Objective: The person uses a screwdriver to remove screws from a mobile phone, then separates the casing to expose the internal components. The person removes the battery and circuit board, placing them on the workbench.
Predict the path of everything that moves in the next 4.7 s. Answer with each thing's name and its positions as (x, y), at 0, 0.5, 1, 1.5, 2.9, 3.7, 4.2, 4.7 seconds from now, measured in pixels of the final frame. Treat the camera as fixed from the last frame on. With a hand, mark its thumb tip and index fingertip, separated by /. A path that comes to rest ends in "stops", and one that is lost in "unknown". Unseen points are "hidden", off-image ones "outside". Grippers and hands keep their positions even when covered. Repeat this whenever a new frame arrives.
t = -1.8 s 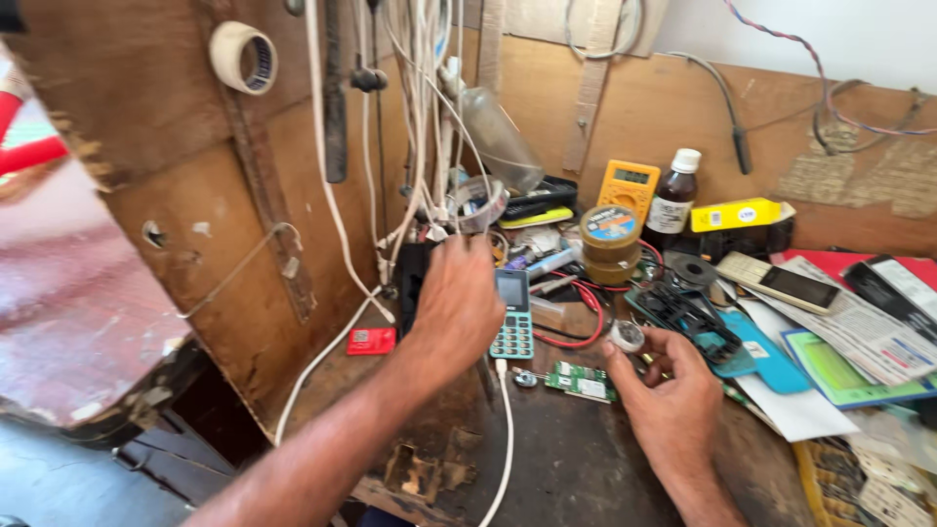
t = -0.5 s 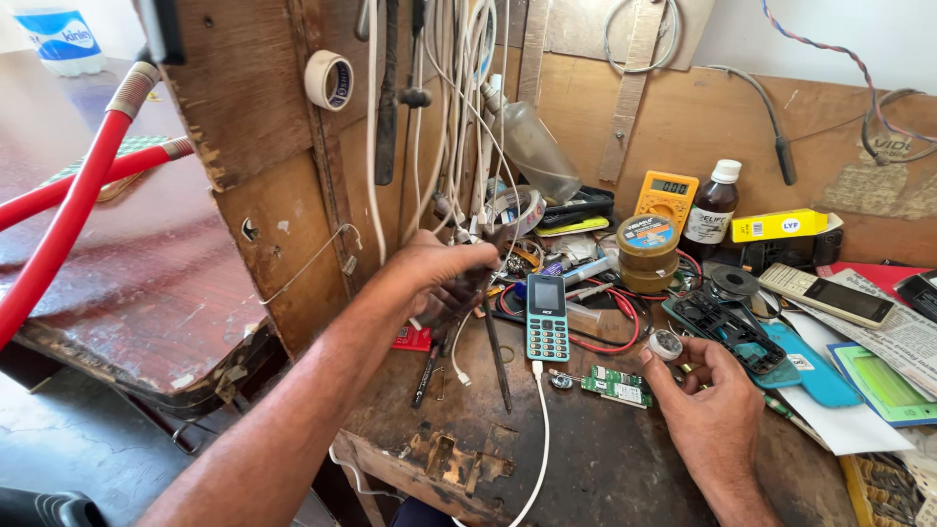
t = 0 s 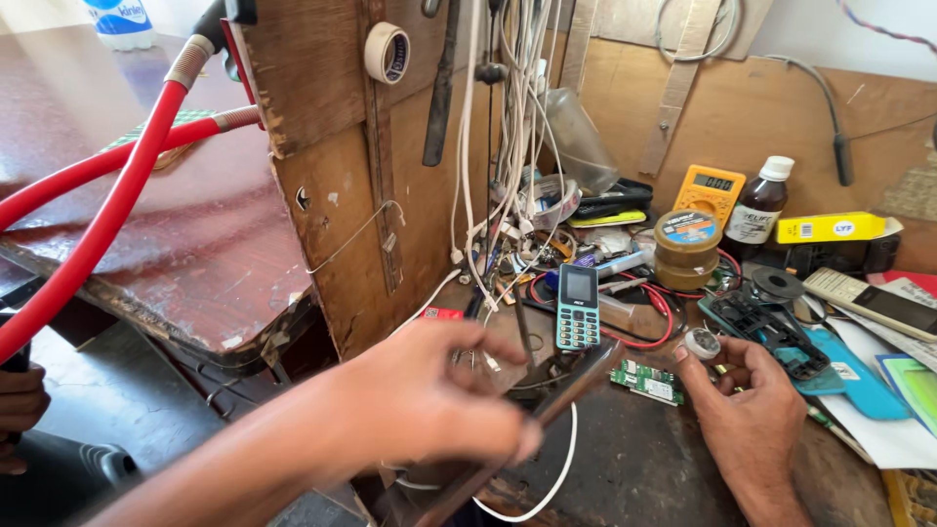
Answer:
black smartphone in brown case: (530, 427) (87, 301) (224, 242) hidden (242, 250) stops
small round metal-rimmed part: (701, 344) (703, 345) (701, 344) (696, 354) (541, 295) (463, 277) (492, 286) (516, 297)
left hand: (495, 449)/(495, 384) (125, 327)/(55, 226) (247, 264)/(182, 182) unknown
right hand: (685, 355)/(713, 348) (684, 353)/(710, 349) (682, 354)/(710, 349) (681, 366)/(705, 360) (679, 354)/(699, 346) (485, 248)/(492, 243) (651, 328)/(653, 324) (888, 352)/(888, 358)

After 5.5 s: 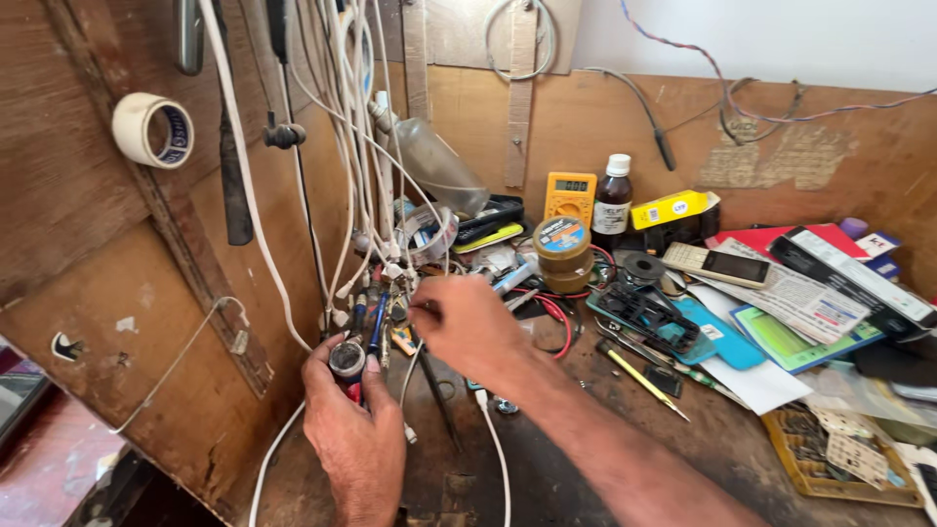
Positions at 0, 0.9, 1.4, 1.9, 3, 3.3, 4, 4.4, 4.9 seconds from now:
small round metal-rimmed part: (347, 360) (341, 361) (354, 352) (391, 355) (532, 331) (514, 324) (503, 308) (523, 304) (548, 299)
small blue-handled screwdriver: (359, 312) (360, 306) (477, 328) (618, 355) (684, 335) (660, 360) (591, 354) (598, 358) (605, 345)
left hand: (372, 364)/(342, 341) (364, 361)/(333, 337) (380, 355)/(351, 333) (411, 366)/(387, 338) (524, 345)/(535, 303) (499, 341)/(513, 300) (478, 317)/(506, 287) (497, 312)/(532, 282) (530, 306)/(555, 277)
right hand: (418, 314)/(417, 308) (348, 331)/(375, 316) (441, 303)/(451, 314) (683, 370)/(654, 353) (713, 375)/(690, 350) (694, 380)/(677, 366) (600, 365)/(599, 341) (596, 365)/(596, 344) (609, 359)/(614, 339)

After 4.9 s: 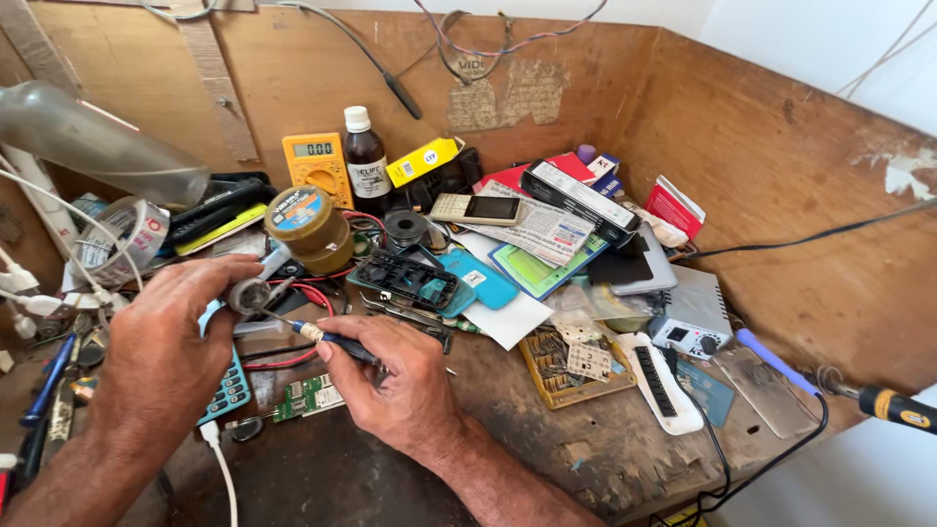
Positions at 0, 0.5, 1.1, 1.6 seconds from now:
small blue-handled screwdriver: (319, 335) (338, 332) (318, 342) (316, 344)
left hand: (229, 310)/(250, 266) (234, 312)/(249, 262) (213, 318)/(241, 274) (210, 320)/(242, 278)

